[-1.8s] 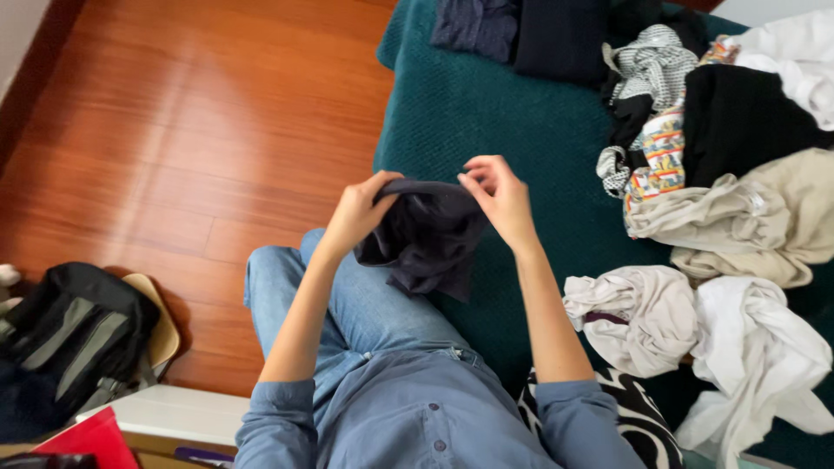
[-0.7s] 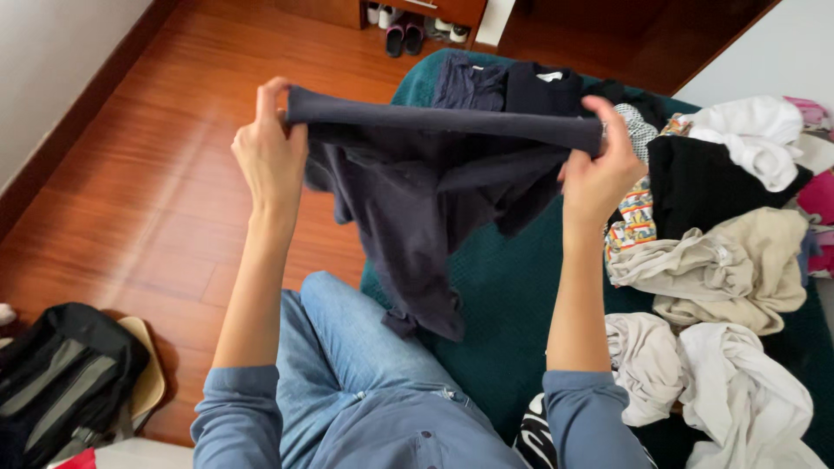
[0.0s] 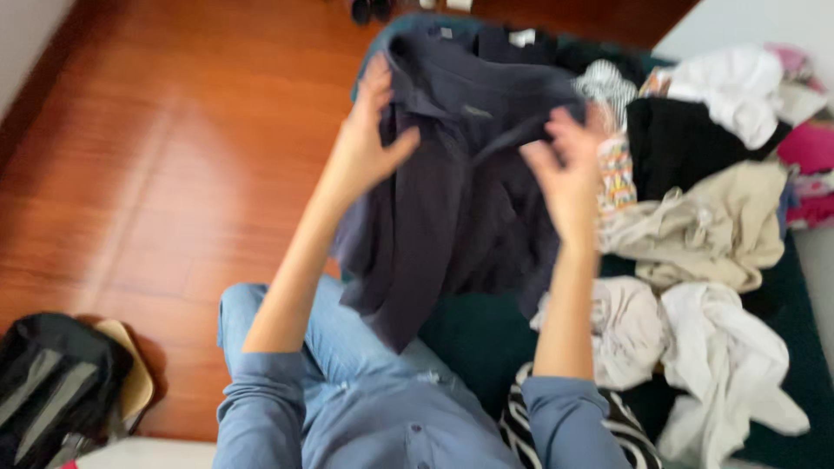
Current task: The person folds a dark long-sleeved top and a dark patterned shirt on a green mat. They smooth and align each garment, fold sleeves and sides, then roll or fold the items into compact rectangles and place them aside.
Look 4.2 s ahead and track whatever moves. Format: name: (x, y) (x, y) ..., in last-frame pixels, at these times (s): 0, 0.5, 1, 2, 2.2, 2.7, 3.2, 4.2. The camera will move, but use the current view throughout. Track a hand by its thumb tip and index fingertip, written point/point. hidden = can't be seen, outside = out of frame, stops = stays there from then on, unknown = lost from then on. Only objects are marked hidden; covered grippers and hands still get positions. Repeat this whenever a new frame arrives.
dark navy dotted polo shirt: (443, 202) (432, 246) (421, 245) (406, 285) (405, 287) stops
left hand: (413, 135)/(378, 61) (371, 292)/(362, 295) (349, 273)/(347, 274) (404, 246)/(405, 234) (414, 251)/(417, 241) (415, 254)/(416, 247) (409, 249)/(409, 244) (413, 249)/(409, 247)
right hand: (524, 143)/(555, 116) (475, 304)/(483, 306) (500, 283)/(504, 277) (426, 248)/(433, 254) (426, 256)/(431, 258) (417, 249)/(421, 249) stops

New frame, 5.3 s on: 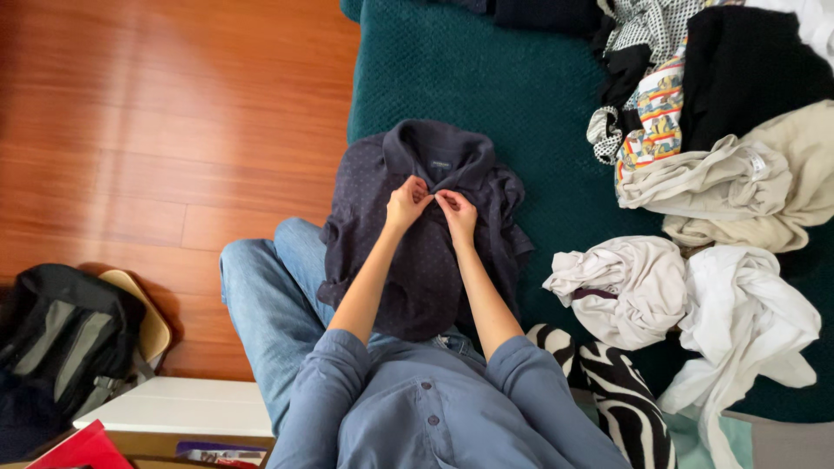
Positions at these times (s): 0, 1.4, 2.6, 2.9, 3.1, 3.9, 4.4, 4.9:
dark navy dotted polo shirt: (421, 234) (416, 234) (421, 277) (431, 275) (440, 265) (444, 104) (500, 154) (507, 159)
left hand: (432, 197)/(424, 188) (392, 163)/(380, 158) (384, 212)/(381, 189) (387, 206)/(383, 187) (385, 190)/(369, 181) (350, 74)/(357, 67) (480, 245)/(501, 206) (427, 239)/(444, 206)
right hand: (438, 196)/(440, 193) (458, 206)/(464, 193) (508, 218)/(513, 211) (544, 227)/(551, 203) (552, 198)/(561, 194) outside (604, 185)/(617, 175) (540, 236)/(566, 221)

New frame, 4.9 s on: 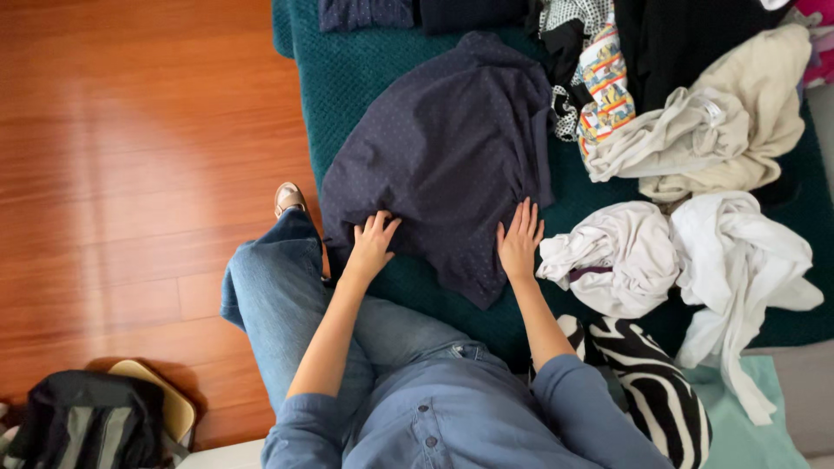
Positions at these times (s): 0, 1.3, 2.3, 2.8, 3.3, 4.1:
dark navy dotted polo shirt: (443, 163) (466, 201) (426, 130) (406, 151) stops
black sock with gray heel and toe: hidden (387, 245) (387, 245) (373, 244) (336, 262) (359, 239)
left hand: (392, 256)/(400, 221) (252, 204)/(250, 179) (332, 209)/(329, 200) (340, 235)/(331, 208) (372, 259)/(363, 219) (333, 235)/(331, 221)
right hand: (501, 224)/(522, 203) (628, 205)/(628, 202) (461, 248)/(463, 226) (409, 241)/(412, 209) (385, 253)/(384, 226) (472, 197)/(467, 192)

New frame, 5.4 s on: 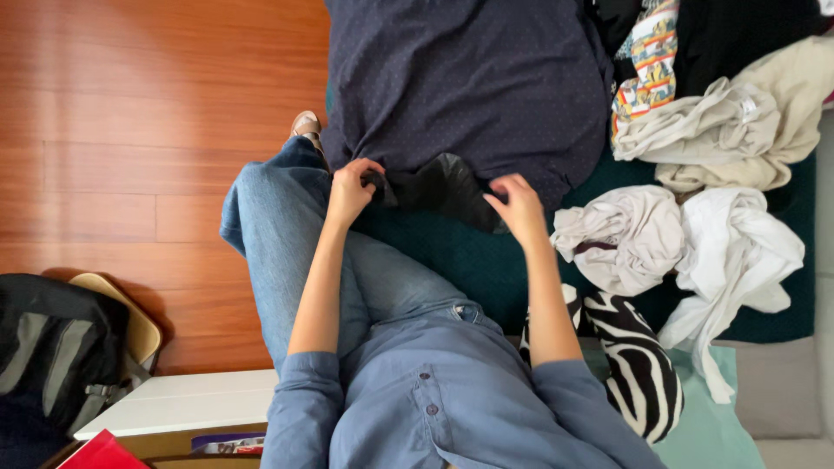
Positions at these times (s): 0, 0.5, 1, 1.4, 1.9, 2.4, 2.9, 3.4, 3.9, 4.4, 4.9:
dark navy dotted polo shirt: (469, 85) (469, 85) (469, 85) (469, 85) (469, 85) (469, 85) (497, 89) (508, 120) (490, 135) (473, 135) (470, 137)
black sock with gray heel and toe: (440, 185) (434, 187) (446, 190) (407, 192) (407, 193) (666, 292) (654, 291) stops
left hand: (371, 187)/(379, 170) (369, 181)/(369, 166) (388, 189)/(383, 170) (391, 191)/(386, 175) (380, 177)/(373, 172) (385, 180)/(390, 149) (364, 173)/(368, 162) (356, 157)/(354, 151) (408, 187)/(411, 177) (400, 202)/(408, 179) (402, 201)/(408, 179)
right hand: (489, 198)/(495, 188) (485, 168)/(488, 165) (504, 157)/(506, 153) (290, 79)/(253, 16) (415, 215)/(415, 185) (680, 280)/(754, 279) (532, 208)/(538, 198) (549, 268)/(551, 262) (554, 223)/(582, 202) (548, 213)/(556, 210) (560, 192)/(581, 177)

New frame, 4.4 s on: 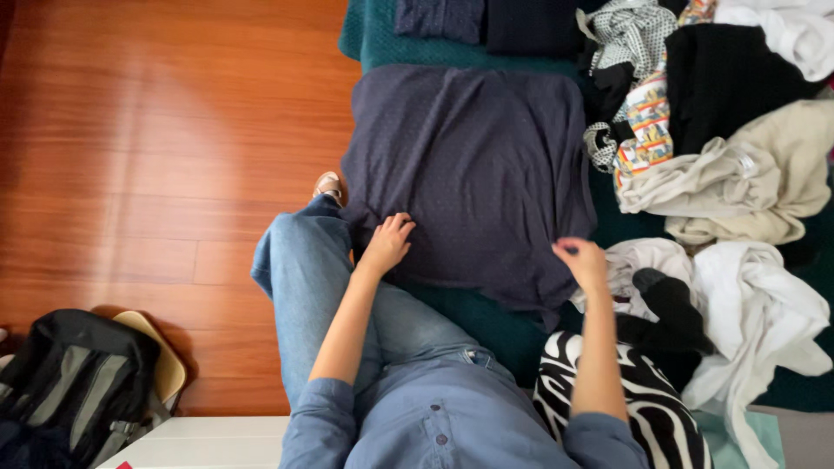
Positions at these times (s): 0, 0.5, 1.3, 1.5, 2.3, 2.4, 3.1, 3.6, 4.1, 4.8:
dark navy dotted polo shirt: (469, 180) (466, 182) (460, 193) (460, 193) (458, 200) (458, 199) (449, 216) (461, 190) (457, 194) (465, 200)
left hand: (409, 245)/(414, 224) (410, 245)/(415, 223) (411, 232)/(416, 229) (412, 237)/(407, 236) (414, 247)/(411, 244) (413, 247)/(411, 244) (413, 247)/(410, 244) (414, 243)/(415, 243) (400, 224)/(392, 197) (406, 225)/(404, 218)
right hand: (554, 246)/(561, 242) (562, 225)/(580, 210) (533, 275)/(534, 269) (521, 252)/(526, 242) (492, 177)/(509, 140) (492, 169)/(497, 144) (504, 184)/(522, 180) (569, 116)/(609, 115) (513, 186)/(526, 173) (520, 190)/(529, 177)

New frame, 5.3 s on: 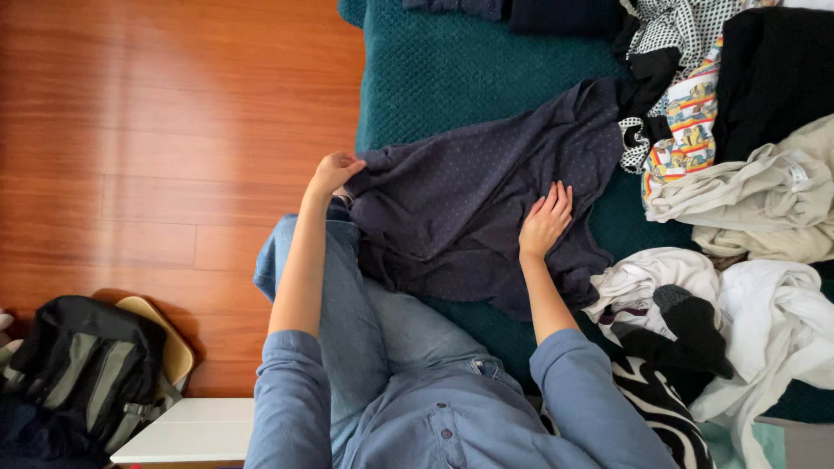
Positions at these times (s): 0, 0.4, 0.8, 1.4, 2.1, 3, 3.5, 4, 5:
dark navy dotted polo shirt: (482, 208) (477, 204) (475, 203) (482, 200) (494, 209) (474, 222) (480, 222) (496, 236) (478, 180)
left hand: (363, 162)/(359, 163) (378, 185)/(360, 180) (343, 140)/(327, 130) (374, 175)/(362, 140) (351, 163)/(343, 146) (324, 154)/(318, 150) (302, 142)/(299, 131) (257, 158)/(258, 147) (399, 189)/(404, 156)
right hand: (543, 197)/(553, 183) (543, 195)/(552, 182) (544, 195)/(553, 183) (548, 199)/(559, 186) (617, 212)/(632, 212) (597, 153)/(603, 160) (698, 173)/(693, 172) (770, 223)/(763, 222) (515, 160)/(542, 133)

